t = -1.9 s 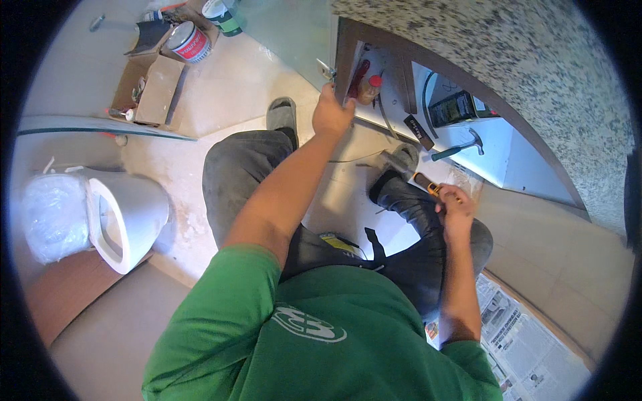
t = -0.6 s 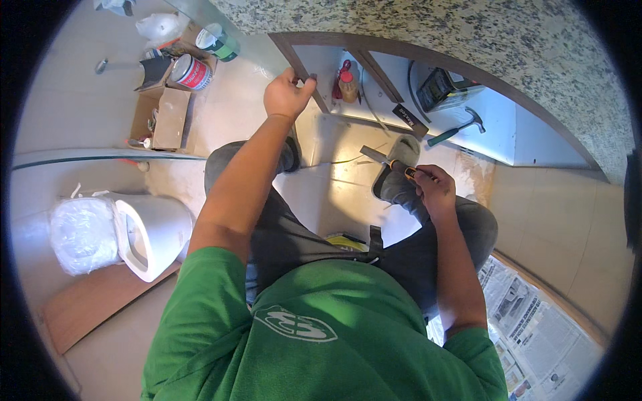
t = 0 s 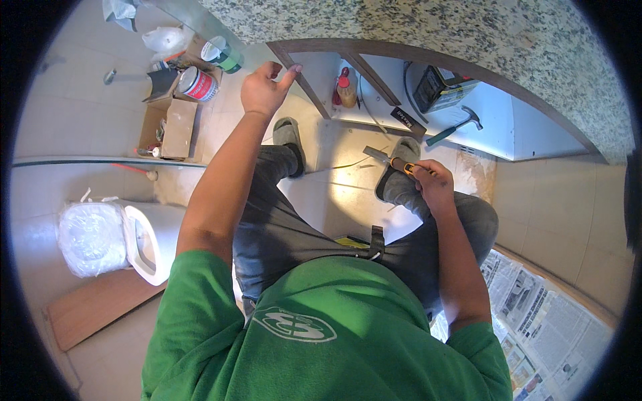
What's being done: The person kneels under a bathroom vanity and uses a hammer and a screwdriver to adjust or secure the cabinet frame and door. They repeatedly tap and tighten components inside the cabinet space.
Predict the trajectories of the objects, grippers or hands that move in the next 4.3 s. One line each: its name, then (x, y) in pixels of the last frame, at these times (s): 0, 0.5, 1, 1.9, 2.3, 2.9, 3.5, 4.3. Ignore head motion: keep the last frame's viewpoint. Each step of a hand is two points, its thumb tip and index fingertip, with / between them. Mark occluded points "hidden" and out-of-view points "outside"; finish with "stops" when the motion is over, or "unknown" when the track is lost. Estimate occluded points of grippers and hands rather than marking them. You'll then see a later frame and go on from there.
metal file and yellow-black utility knife: (400, 165) (395, 163) (386, 122) (358, 92) (357, 90) (361, 91) (355, 94) (355, 100)
left hand: (300, 71)/(278, 73) (319, 121)/(314, 130) (355, 105)/(370, 117) (348, 79)/(359, 86) (350, 81)/(360, 83) (352, 81)/(363, 84) (349, 85)/(358, 86) (349, 90)/(357, 91)
right hand: (415, 169)/(414, 168) (414, 167)/(412, 164) (395, 119)/(395, 118) (358, 76)/(363, 82) (353, 76)/(358, 83) (357, 77)/(362, 84) (352, 81)/(356, 89) (353, 86)/(357, 93)

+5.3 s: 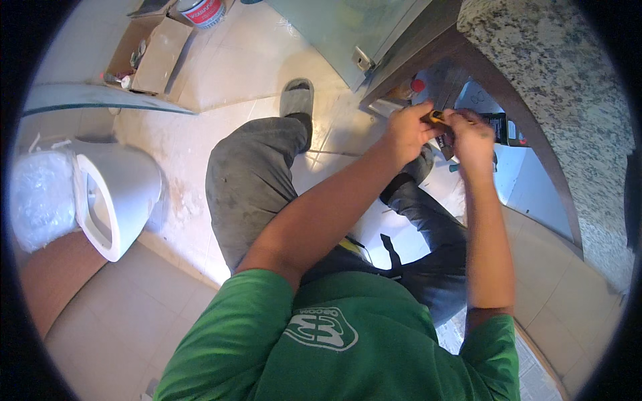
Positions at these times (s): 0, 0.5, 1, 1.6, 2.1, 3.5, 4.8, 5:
metal file and yellow-black utility knife: (433, 118) (427, 118) (411, 123) (414, 199) (415, 193) (442, 138) (444, 120) (442, 121)
left hand: (428, 103)/(434, 107) (422, 103)/(428, 107) (409, 111)/(415, 119) (370, 129)/(373, 107) (354, 123)/(364, 105) (433, 116)/(434, 131) (436, 102)/(444, 111) (435, 103)/(444, 113)
right hand: (448, 113)/(444, 120) (441, 111)/(438, 119) (425, 119)/(423, 124) (428, 203)/(426, 201) (427, 199)/(425, 196) (465, 144)/(460, 143) (456, 113)/(451, 115) (456, 113)/(451, 115)

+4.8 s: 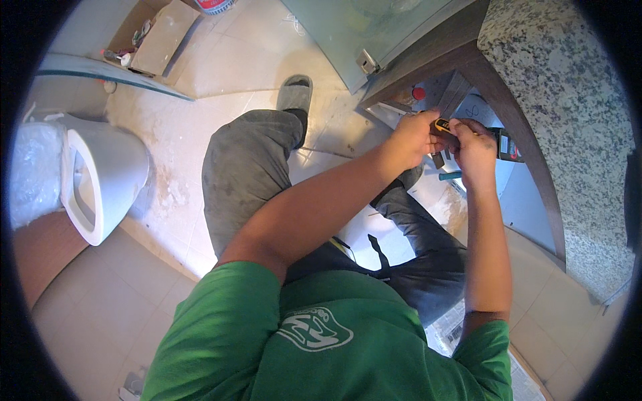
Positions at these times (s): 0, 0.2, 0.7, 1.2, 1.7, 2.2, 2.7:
metal file and yellow-black utility knife: (441, 128) (440, 129) (445, 130) (436, 128) (427, 127) stops
left hand: (436, 110)/(442, 120) (434, 112)/(441, 121) (436, 113)/(441, 124) (433, 113)/(437, 123) (422, 112)/(429, 121) (430, 112)/(436, 121) (425, 110)/(431, 120)
right hand: (454, 122)/(449, 124) (454, 122)/(449, 124) (457, 123)/(452, 125) (451, 120)/(446, 124) (439, 119)/(436, 124) (447, 119)/(443, 122) (441, 119)/(438, 123)

